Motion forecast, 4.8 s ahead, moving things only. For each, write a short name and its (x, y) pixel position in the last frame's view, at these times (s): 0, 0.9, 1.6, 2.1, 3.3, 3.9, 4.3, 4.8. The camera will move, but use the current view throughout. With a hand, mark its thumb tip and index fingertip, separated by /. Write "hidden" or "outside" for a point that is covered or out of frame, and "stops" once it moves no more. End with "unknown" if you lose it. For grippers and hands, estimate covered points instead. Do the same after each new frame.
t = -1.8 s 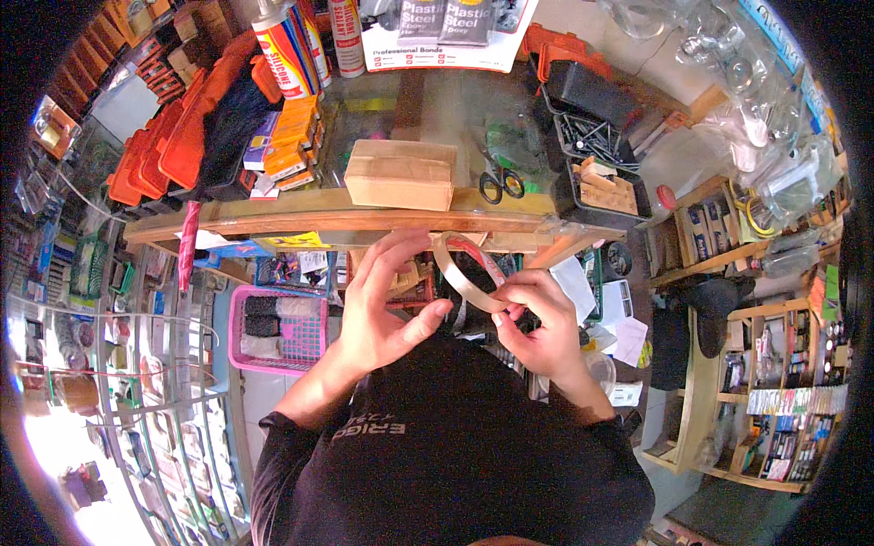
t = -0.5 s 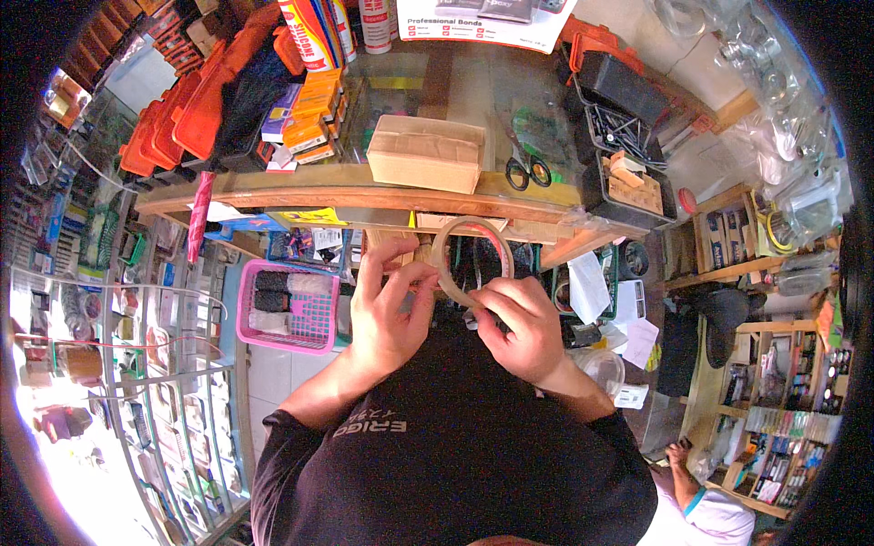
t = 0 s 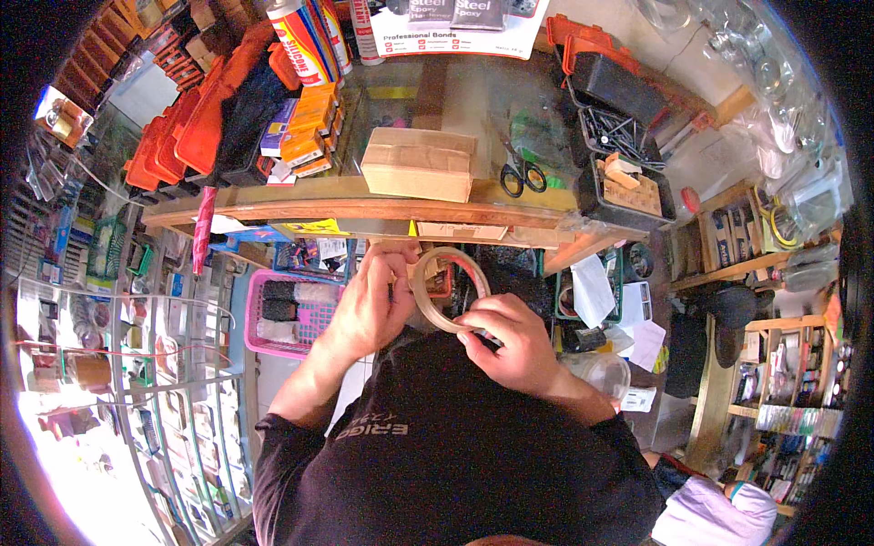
roll of clear tape: (451, 289) (435, 328) (441, 355) (433, 361) (428, 383) (433, 383) (443, 381) (446, 381)
black-handled scissors: (518, 165) (518, 165) (518, 165) (518, 165) (519, 164) (551, 302) (538, 361) (553, 347)
left hand: (404, 280)/(407, 272) (394, 251)/(397, 257) (422, 266)/(420, 274) (430, 270)/(424, 281) (439, 310)/(428, 314) (444, 307)/(445, 311) (457, 307)/(452, 305) (462, 306)/(451, 309)
right hand: (467, 334)/(466, 321) (456, 376)/(455, 363) (474, 389)/(453, 385) (457, 396)/(430, 392) (524, 183)/(537, 169) (576, 336)/(544, 301) (588, 403)/(533, 352) (607, 385)/(553, 342)

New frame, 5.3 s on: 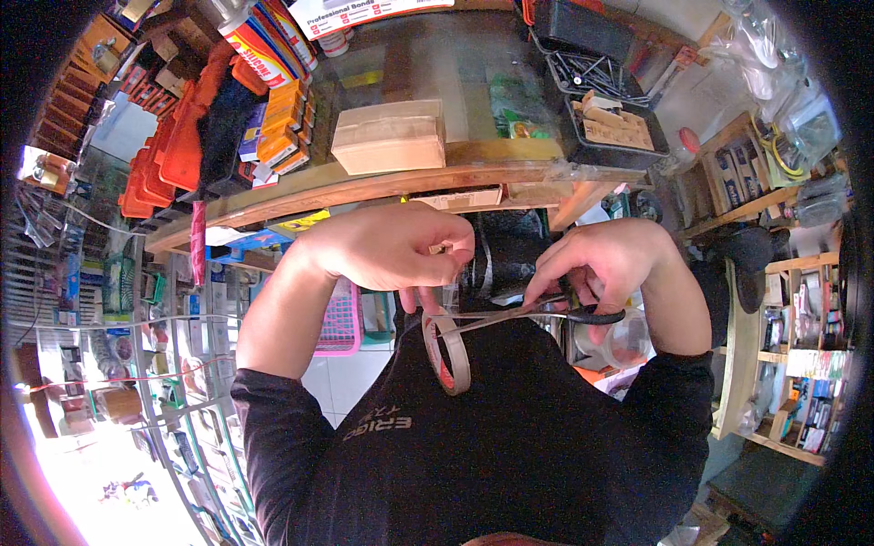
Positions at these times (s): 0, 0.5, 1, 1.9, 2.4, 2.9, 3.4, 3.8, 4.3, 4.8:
roll of clear tape: (447, 352) (448, 349) (439, 348) (442, 352) (439, 361) (434, 360) (430, 351) stops
black-handled scissors: (533, 311) (516, 306) (497, 303) (493, 312) (491, 319) (495, 319) (500, 330) (501, 338) (506, 337) (532, 233)
left hand: (449, 271)/(447, 272) (450, 269)/(443, 274) (446, 267)/(436, 273) (450, 273)/(440, 276) (451, 282)/(439, 283) (454, 274)/(444, 279) (443, 268)/(436, 274) (444, 270)/(433, 275) (440, 275)/(432, 275) (430, 258)/(427, 270)
right hand: (591, 347)/(533, 306) (569, 348)/(518, 305) (558, 353)/(501, 309) (551, 360)/(502, 320) (553, 364)/(502, 327) (560, 363)/(510, 325) (571, 368)/(508, 338) (570, 371)/(505, 351) (574, 367)/(511, 351) (559, 271)/(527, 260)

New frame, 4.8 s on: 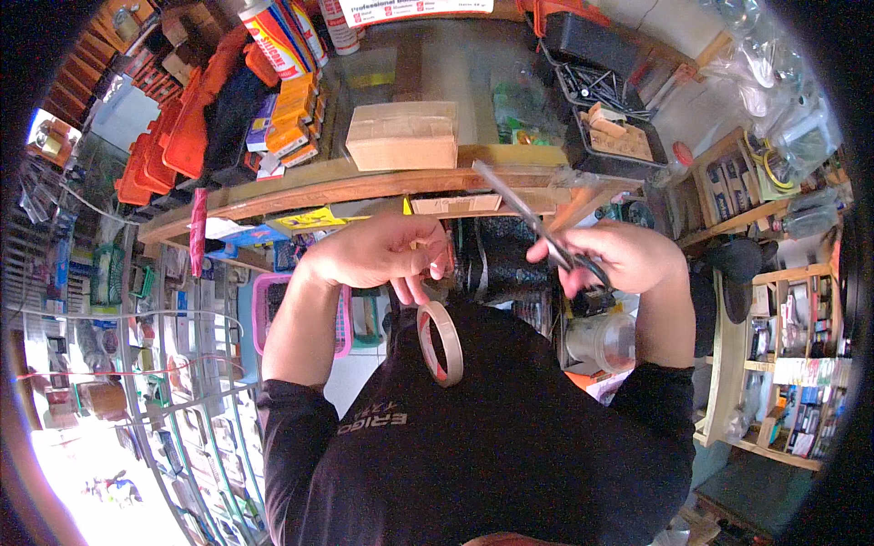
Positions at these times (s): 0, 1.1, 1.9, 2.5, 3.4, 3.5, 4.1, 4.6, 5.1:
roll of clear tape: (440, 344) (426, 333) (515, 168) (507, 149) stops
black-handled scissors: (542, 232) (486, 138) (493, 137) stops
left hand: (443, 254)/(437, 267) (400, 264)/(407, 260) (368, 234)/(370, 238) (369, 265)/(374, 268) (432, 297)/(426, 289) (433, 297)/(431, 284) (436, 295)/(446, 280) (435, 277)/(442, 264) (369, 163)/(362, 117)
right hand: (565, 270)/(534, 259) (498, 172)/(503, 158) (513, 209)/(524, 197) (517, 182)/(522, 166) (451, 279)/(454, 287) (457, 276)/(457, 283) (462, 258)/(462, 254) (459, 252)/(460, 248) (464, 236)/(468, 233)

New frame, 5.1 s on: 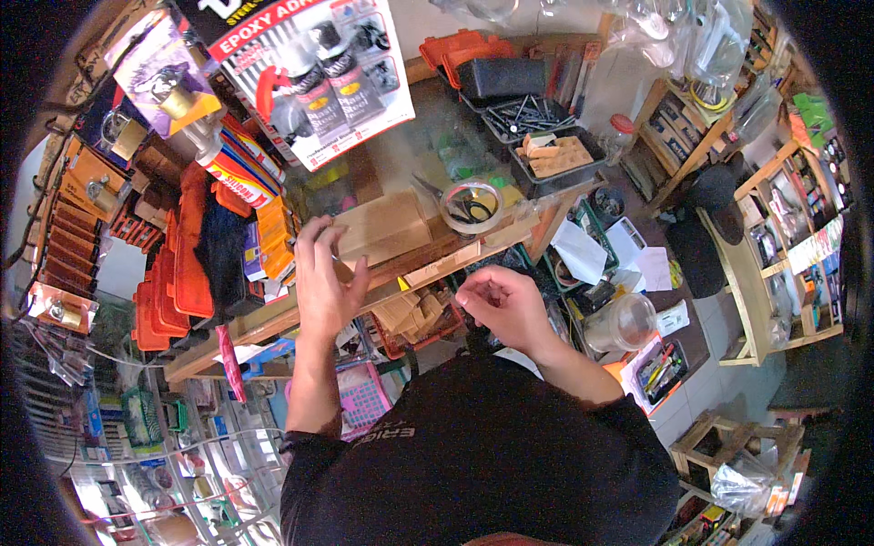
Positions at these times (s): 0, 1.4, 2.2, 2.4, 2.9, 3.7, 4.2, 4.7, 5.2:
left hand: (360, 263)/(341, 229) (407, 282)/(356, 259) (408, 279)/(384, 243) (408, 281)/(388, 242) (409, 281)/(393, 246) (410, 284)/(396, 254) stops
right hand: (460, 298)/(462, 294) (456, 289)/(457, 289) (418, 288)/(423, 282) (411, 279)/(421, 271) (404, 273)/(411, 267) (407, 281)/(414, 275) stops

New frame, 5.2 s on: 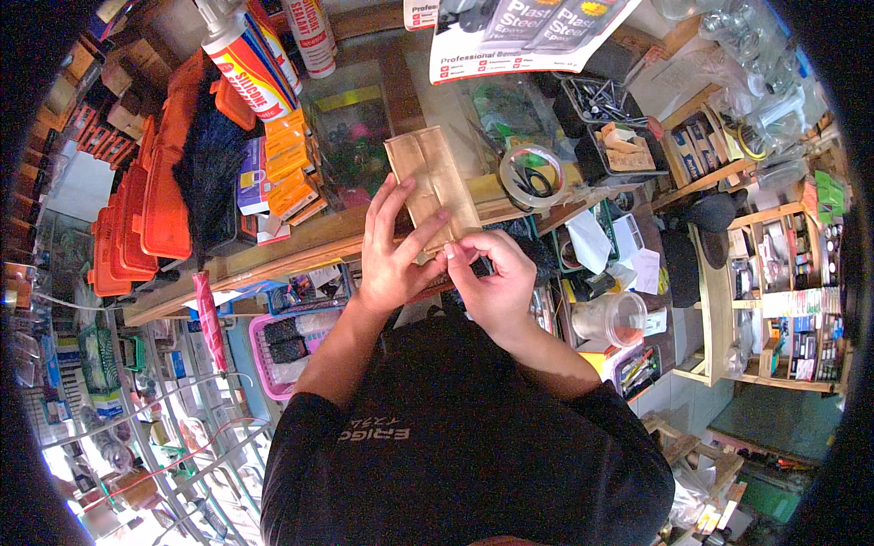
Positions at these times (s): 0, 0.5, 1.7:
right hand: (447, 249)/(459, 245) (448, 246)/(461, 241) (468, 236)/(488, 222)

